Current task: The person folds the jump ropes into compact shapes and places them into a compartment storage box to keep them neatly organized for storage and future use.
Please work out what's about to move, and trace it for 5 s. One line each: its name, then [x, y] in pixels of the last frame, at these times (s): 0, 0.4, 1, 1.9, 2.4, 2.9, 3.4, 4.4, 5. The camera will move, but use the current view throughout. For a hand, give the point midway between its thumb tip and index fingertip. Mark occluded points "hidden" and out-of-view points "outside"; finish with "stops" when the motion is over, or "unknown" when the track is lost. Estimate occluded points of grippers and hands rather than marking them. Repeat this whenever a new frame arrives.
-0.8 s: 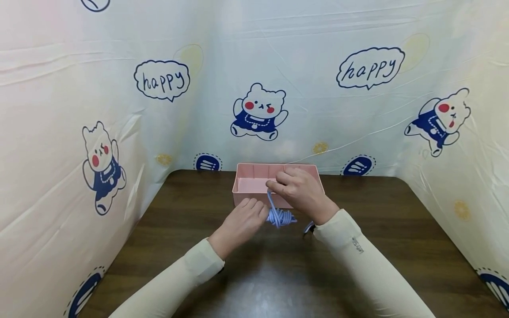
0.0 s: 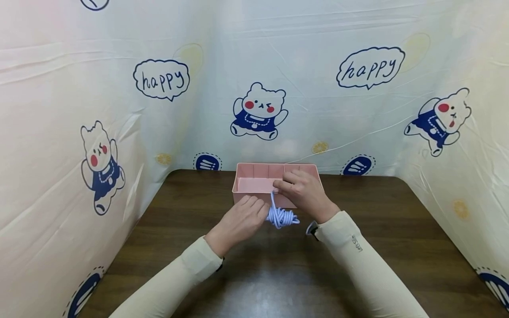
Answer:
light blue jump rope: [278, 216] [276, 214] [274, 208] [267, 194] [261, 186] [263, 187] [263, 192] [264, 207] [267, 211]
left hand: [256, 211] [254, 208] [253, 202] [246, 192] [240, 188] [242, 190] [243, 194] [245, 201] [245, 206]
right hand: [267, 189] [267, 190] [266, 195] [262, 210] [255, 220] [246, 229] [249, 222] [260, 204] [262, 203]

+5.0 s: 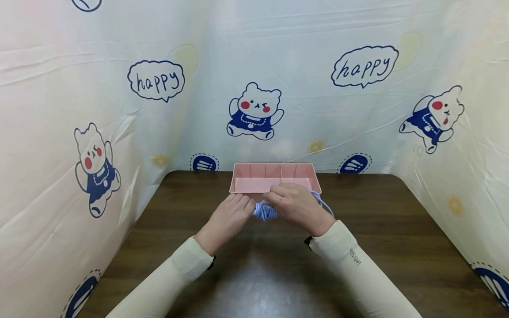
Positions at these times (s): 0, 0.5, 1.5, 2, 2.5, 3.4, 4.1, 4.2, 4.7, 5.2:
light blue jump rope: [264, 210] [268, 214] [273, 218] [271, 211] [267, 205] [256, 188] [254, 192] [254, 193] [259, 201] [261, 206]
left hand: [241, 206] [244, 210] [250, 210] [248, 204] [245, 199] [234, 190] [232, 193] [232, 194] [238, 201] [241, 204]
right hand: [259, 202] [259, 201] [268, 196] [265, 201] [266, 205] [264, 222] [265, 224] [265, 222] [265, 210] [267, 209]

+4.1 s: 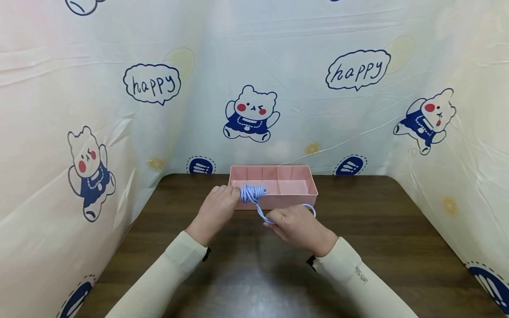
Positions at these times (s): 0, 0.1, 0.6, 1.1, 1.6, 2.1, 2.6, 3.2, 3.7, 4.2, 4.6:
light blue jump rope: [251, 193] [251, 194] [255, 203] [258, 207] [263, 216] [266, 217] [267, 220] [267, 219] [267, 213] [261, 206] [257, 199]
left hand: [228, 195] [229, 196] [234, 203] [238, 206] [243, 213] [244, 215] [246, 217] [247, 216] [246, 209] [241, 203] [236, 198]
right hand: [262, 225] [262, 223] [262, 212] [264, 210] [264, 208] [262, 207] [262, 205] [260, 206] [259, 203] [256, 203] [255, 212]

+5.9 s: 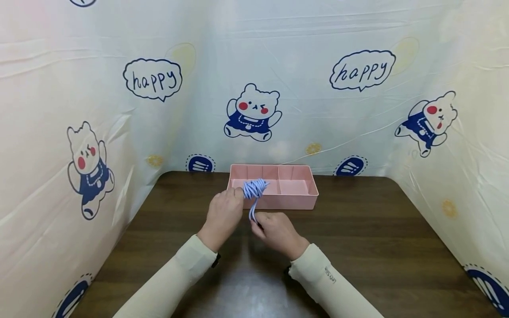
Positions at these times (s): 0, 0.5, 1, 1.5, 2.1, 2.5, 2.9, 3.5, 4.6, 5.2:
light blue jump rope: [253, 189] [256, 193] [260, 194] [261, 199] [261, 212] [265, 221] [267, 220] [272, 218] [269, 204] [266, 201]
left hand: [232, 196] [234, 200] [239, 201] [238, 204] [241, 211] [245, 217] [245, 219] [254, 225] [262, 219] [261, 213]
right hand: [247, 225] [243, 223] [245, 211] [247, 209] [250, 214] [254, 221] [257, 220] [268, 209] [268, 200] [264, 197]

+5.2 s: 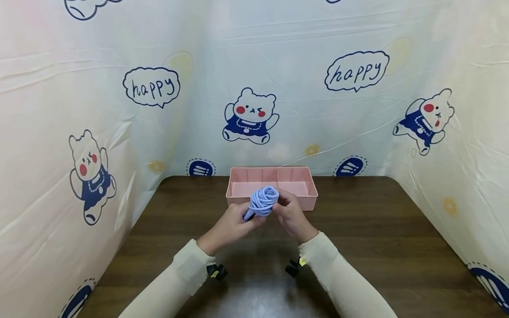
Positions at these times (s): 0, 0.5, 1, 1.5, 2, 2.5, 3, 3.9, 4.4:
light blue jump rope: [262, 202] [261, 201] [266, 200] [268, 200] [268, 196] [267, 188] [259, 181] [247, 170] [242, 171]
left hand: [259, 215] [257, 214] [243, 218] [229, 199] [219, 191] [220, 191] [220, 191] stops
right hand: [261, 199] [258, 195] [265, 195] [268, 194] [267, 190] [265, 184] [257, 174] [243, 164] [237, 164]

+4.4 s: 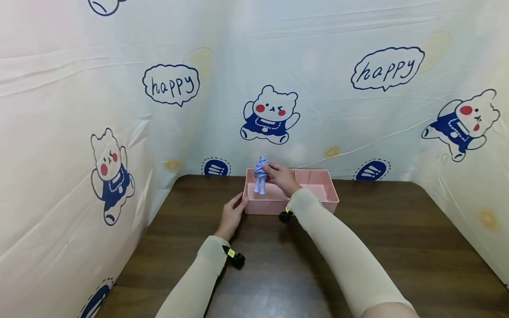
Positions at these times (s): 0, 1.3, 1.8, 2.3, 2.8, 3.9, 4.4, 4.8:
light blue jump rope: [261, 171] [260, 176] [258, 183] stops
right hand: [256, 165] [251, 170] [250, 176] [248, 178] [248, 178] [250, 176] [254, 180] [255, 185]

